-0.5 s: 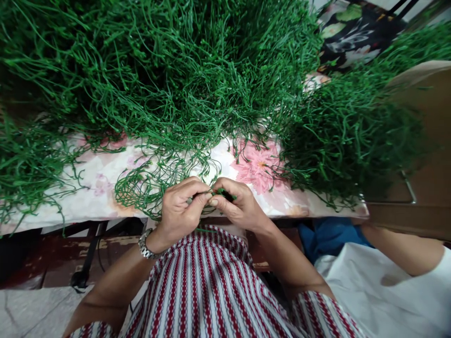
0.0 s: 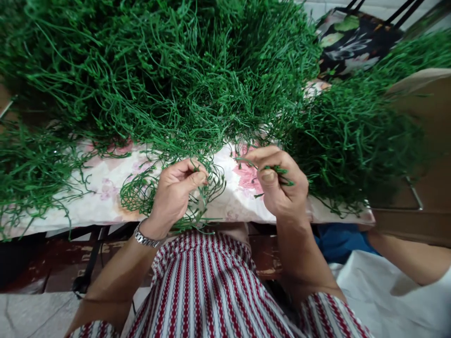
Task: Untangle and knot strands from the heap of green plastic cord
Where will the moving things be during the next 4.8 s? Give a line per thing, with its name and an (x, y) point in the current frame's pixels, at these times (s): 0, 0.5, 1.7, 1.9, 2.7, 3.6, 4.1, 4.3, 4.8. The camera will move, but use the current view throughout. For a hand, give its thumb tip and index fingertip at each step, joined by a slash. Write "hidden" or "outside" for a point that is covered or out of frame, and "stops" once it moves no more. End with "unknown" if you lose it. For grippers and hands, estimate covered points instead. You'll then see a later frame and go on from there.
small handful of green plastic sprigs: (277, 175) (229, 173) (227, 180) (227, 182) (228, 199) (221, 204) (234, 200) (237, 205) (237, 213)
left hand: (209, 173)/(208, 174) (212, 159)/(210, 160) (216, 178)/(209, 164) (210, 182)/(210, 182) (203, 195)/(207, 204) (203, 198)/(206, 208) (205, 201)/(208, 211) (204, 205)/(209, 214) (202, 214)/(206, 226)
right hand: (264, 170)/(257, 173) (213, 179)/(210, 168) (216, 180)/(214, 178) (218, 181)/(214, 180) (226, 192)/(219, 194) (213, 207)/(217, 206) (216, 203)/(217, 208) (218, 211)/(221, 215) (220, 219)/(222, 224)

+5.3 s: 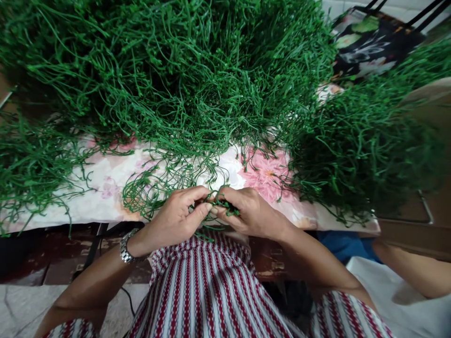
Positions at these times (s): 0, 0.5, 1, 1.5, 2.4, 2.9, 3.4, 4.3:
tangled bunch of green plastic strands: (173, 188) (176, 191) (177, 199) (184, 211) (175, 189) (176, 191) (178, 189) (170, 190)
small handful of green plastic sprigs: (227, 206) (240, 228) (246, 229) (254, 222) (330, 192) (397, 121) hidden hidden
left hand: (208, 204)/(204, 213) (214, 215)/(210, 230) (220, 234)/(213, 246) (200, 213)/(201, 224) (204, 194)/(205, 194) (207, 198)/(207, 201) (210, 192)/(212, 194) (208, 199)/(208, 193)
right hand: (215, 211)/(218, 206) (219, 231)/(235, 232) (227, 250)/(226, 243) (241, 243)/(234, 240) (298, 182)/(301, 181) (389, 117)/(407, 109) (380, 152)/(363, 139) (208, 203)/(208, 198)

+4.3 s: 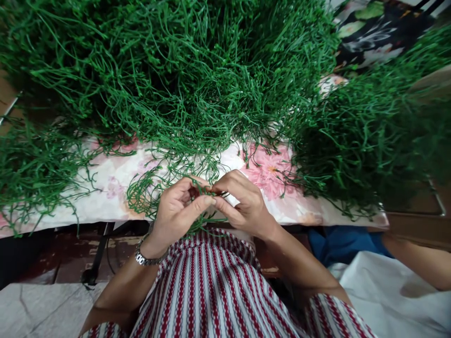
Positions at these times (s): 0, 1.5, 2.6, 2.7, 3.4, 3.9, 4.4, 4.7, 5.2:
left hand: (211, 195)/(210, 189) (208, 212)/(206, 220) (207, 198)/(204, 202) (207, 191)/(204, 194) (206, 180)/(207, 182) (210, 188)/(205, 192) (215, 197)/(211, 201) (215, 210)/(202, 220) (208, 192)/(204, 202)
right hand: (211, 200)/(211, 195) (215, 218)/(219, 223) (235, 180)/(230, 185) (245, 166)/(238, 164) (206, 187)/(211, 185) (213, 196)/(217, 198) (215, 196)/(219, 195) (221, 208)/(225, 213) (213, 196)/(209, 195)

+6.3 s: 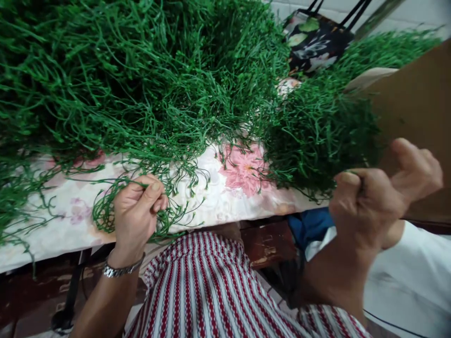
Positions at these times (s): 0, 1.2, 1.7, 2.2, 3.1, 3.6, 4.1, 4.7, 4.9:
tangled bunch of green plastic strands: (147, 199) (146, 203) (145, 207) (147, 208) (136, 211) (136, 215) (142, 201) (102, 216) (89, 220)
dense pile of green plastic sprigs: (321, 141) (332, 140) (327, 125) (321, 113) (311, 126) stops
left hand: (162, 183)/(160, 193) (177, 193)/(175, 205) (183, 194)/(181, 206) (188, 196)/(184, 209) (170, 178)/(182, 187) (149, 179)/(163, 180) (121, 238)/(130, 245) (79, 236)/(80, 232) (65, 240)/(62, 235)
right hand: (337, 170)/(334, 174) (302, 177)/(351, 156) (300, 160)/(338, 132) (295, 147)/(328, 118) (184, 227)/(176, 206) (170, 217)/(168, 206) (188, 188)/(182, 190) (189, 213)/(181, 210) (199, 183)/(195, 183)

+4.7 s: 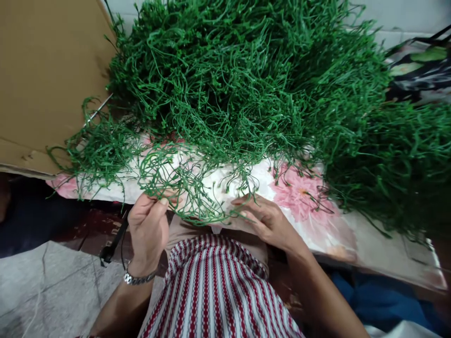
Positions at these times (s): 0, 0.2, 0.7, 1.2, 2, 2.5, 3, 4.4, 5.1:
tangled bunch of green plastic strands: (183, 188) (180, 186) (177, 186) (134, 172) (169, 181) (195, 180) (225, 181) (238, 193) (258, 196)
left hand: (169, 195)/(169, 193) (166, 194)/(165, 189) (154, 180)/(146, 178) (103, 158)/(97, 141) (142, 165)/(140, 153) (164, 170)/(165, 163) (198, 172)/(203, 171) (225, 193)/(228, 189) (230, 189)/(233, 186)
right hand: (241, 213)/(233, 208) (257, 191)/(251, 189) (226, 177)/(227, 176) (257, 170)/(256, 171) (238, 176)/(227, 162) (253, 170)/(251, 174) (283, 182)/(283, 178) (282, 174)/(276, 178) (313, 173)/(306, 180)

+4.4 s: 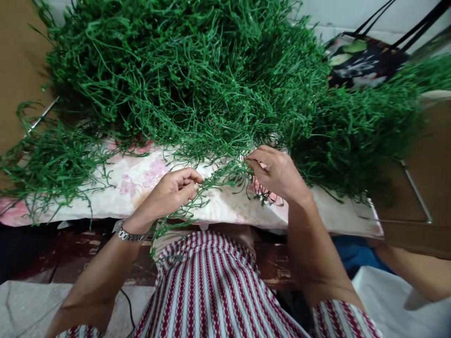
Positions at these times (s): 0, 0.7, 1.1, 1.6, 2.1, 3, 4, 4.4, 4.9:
tangled bunch of green plastic strands: (211, 185) (228, 185) (224, 183) (207, 180) (206, 180) (218, 180) (218, 193) (214, 195) (212, 187)
left hand: (198, 188)/(201, 183) (203, 183)/(206, 179) (226, 170)/(231, 167) (191, 153)/(193, 152) (193, 155)/(195, 152) (219, 166)/(221, 171) (225, 182)/(227, 188) (227, 185)/(231, 193) (213, 193)/(220, 197)
right hand: (250, 161)/(246, 166) (271, 156)/(268, 163) (237, 155)/(234, 157) (265, 168)/(261, 156) (239, 179)/(240, 178) (269, 159)/(258, 153) (236, 182)/(231, 180) (229, 190)/(224, 184) (305, 184)/(300, 182)

